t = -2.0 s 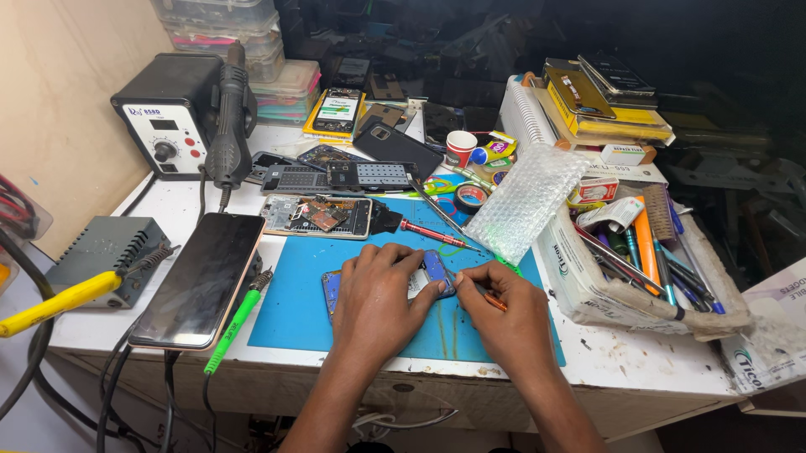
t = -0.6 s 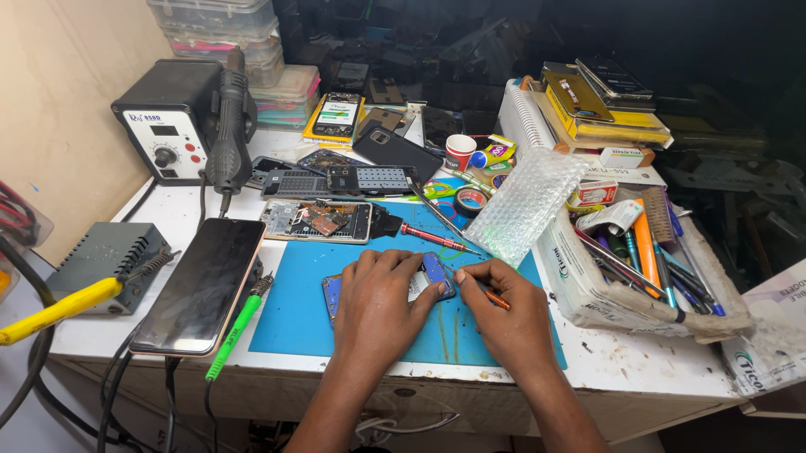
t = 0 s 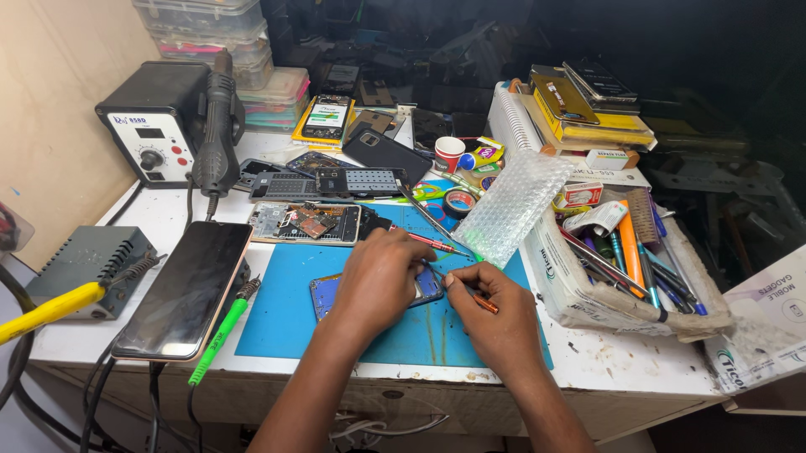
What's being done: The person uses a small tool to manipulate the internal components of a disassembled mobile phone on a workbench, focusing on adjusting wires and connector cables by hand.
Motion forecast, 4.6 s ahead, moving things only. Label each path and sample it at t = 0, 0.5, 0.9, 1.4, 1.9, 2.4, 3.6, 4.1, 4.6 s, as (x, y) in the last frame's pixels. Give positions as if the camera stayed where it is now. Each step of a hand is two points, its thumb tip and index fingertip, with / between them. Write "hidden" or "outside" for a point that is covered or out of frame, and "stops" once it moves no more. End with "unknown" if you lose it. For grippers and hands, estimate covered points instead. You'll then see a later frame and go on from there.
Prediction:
left hand: (418, 267)/(429, 256) (428, 265)/(430, 265) (426, 260)/(427, 261) (421, 254)/(424, 253) (424, 248)/(422, 246) (408, 229)/(409, 229) (418, 257)/(407, 242) stops

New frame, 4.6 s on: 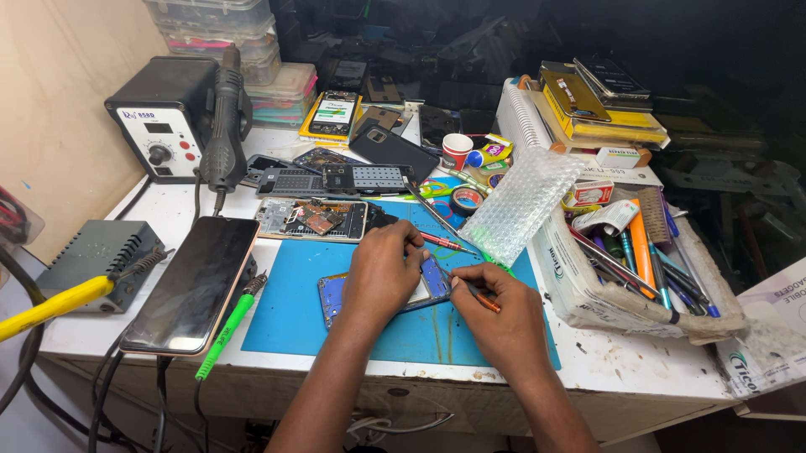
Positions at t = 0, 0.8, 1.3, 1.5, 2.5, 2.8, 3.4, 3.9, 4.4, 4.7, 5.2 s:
blue disassembled smartphone: (384, 292) (384, 294) (386, 292) (388, 292) (385, 293) (385, 294) (391, 286) (403, 319) (405, 320) stops
thin orange-handled precision tool: (475, 293) (472, 293) (472, 288) (492, 284) (496, 287) (497, 290) (500, 310) (477, 309) (464, 298) (457, 298) (457, 283)
left hand: (423, 253)/(415, 246) (422, 253)/(418, 250) (431, 262)/(437, 255) (437, 263)/(439, 258) (421, 244)/(424, 241) (437, 234)/(417, 231) (428, 305)/(408, 238) (425, 284)/(411, 256) (419, 278)/(411, 260) stops
right hand: (455, 284)/(457, 278) (452, 282)/(456, 275) (454, 277)/(455, 268) (472, 270)/(467, 264) (477, 270)/(473, 262) (477, 272)/(473, 262) (479, 293)/(479, 285) (456, 301)/(461, 292) (444, 290)/(450, 288) (437, 288)/(445, 286) (436, 272)/(441, 266)

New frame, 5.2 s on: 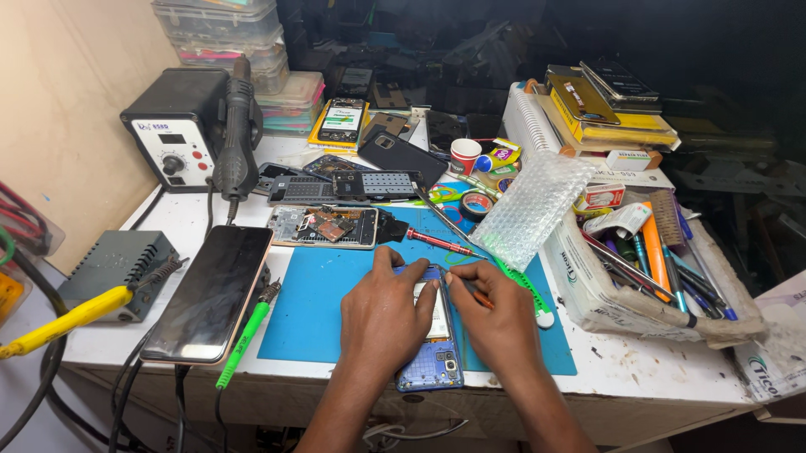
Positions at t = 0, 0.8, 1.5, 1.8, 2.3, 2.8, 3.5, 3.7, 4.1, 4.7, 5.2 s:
thin orange-handled precision tool: (471, 288) (484, 310) (482, 307) (487, 311) (482, 305) (484, 306) (477, 299) (473, 294) (474, 299) (471, 286) (478, 279)
right hand: (450, 277)/(454, 271) (460, 295)/(457, 297) (459, 291)/(457, 297) (462, 288)/(459, 294) (460, 290)/(455, 293) (459, 288)/(456, 291) (456, 286)/(454, 289) (454, 283)/(454, 282) (455, 285)/(454, 286) (448, 272)/(451, 277) (456, 270)/(450, 272)

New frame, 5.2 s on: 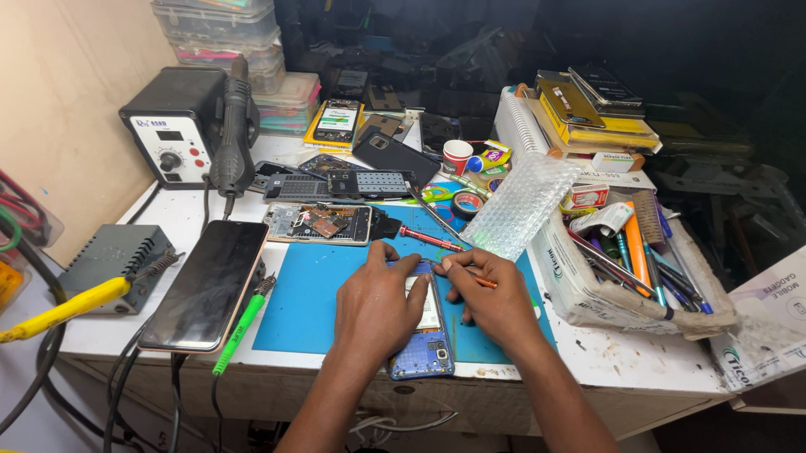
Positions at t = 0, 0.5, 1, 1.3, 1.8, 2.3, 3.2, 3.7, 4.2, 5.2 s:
thin orange-handled precision tool: (470, 276) (470, 280) (471, 276) (471, 277) (474, 283) (469, 284) (457, 282) (462, 283) (464, 278) (445, 264)
left hand: (425, 280)/(417, 260) (426, 261)/(430, 255) (428, 258)/(427, 255) (419, 256)/(423, 249) (417, 242)/(420, 237) (430, 219)/(408, 238) (433, 231)/(417, 243) (431, 230)/(416, 241) (431, 231)/(415, 243) (426, 226)/(412, 238)
right hand: (449, 266)/(443, 268) (448, 265)/(442, 269) (448, 263)/(441, 267) (450, 264)/(444, 263) (452, 267)/(447, 269) (447, 278)/(445, 271) (439, 277)/(440, 266) (439, 276)/(440, 270) (442, 273)/(442, 269) (432, 262)/(429, 253)

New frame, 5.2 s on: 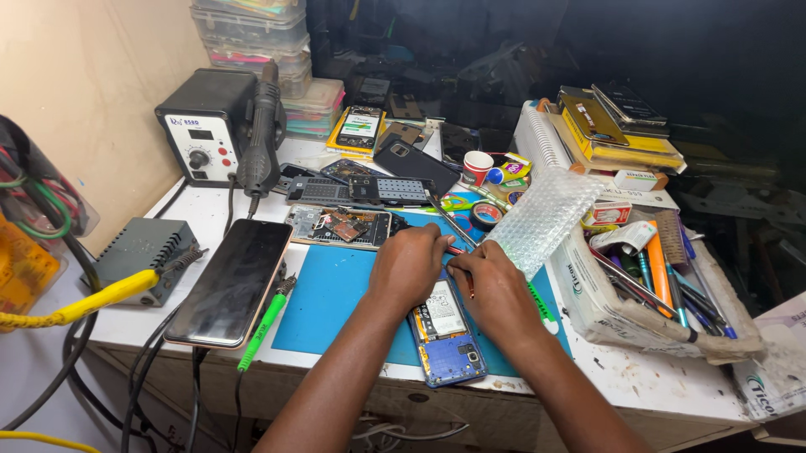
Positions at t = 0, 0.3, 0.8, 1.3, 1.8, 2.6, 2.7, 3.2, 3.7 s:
blue disassembled smartphone: (442, 325) (444, 328) (443, 325) (448, 326) (426, 322) stops
thin orange-handled precision tool: (467, 276) (457, 266) (502, 283) (527, 345) (534, 341) (509, 318) (513, 318) (509, 317) (504, 310)
left hand: (450, 237)/(435, 249) (448, 236)/(434, 248) (449, 236)/(434, 248) (447, 218)/(417, 243) (466, 239)/(427, 247) (466, 265)/(442, 260) stops
right hand: (454, 273)/(451, 264) (450, 271)/(452, 256) (481, 277)/(493, 274) (505, 318)/(498, 303) (506, 324)/(507, 305) (488, 307)/(487, 302) stops

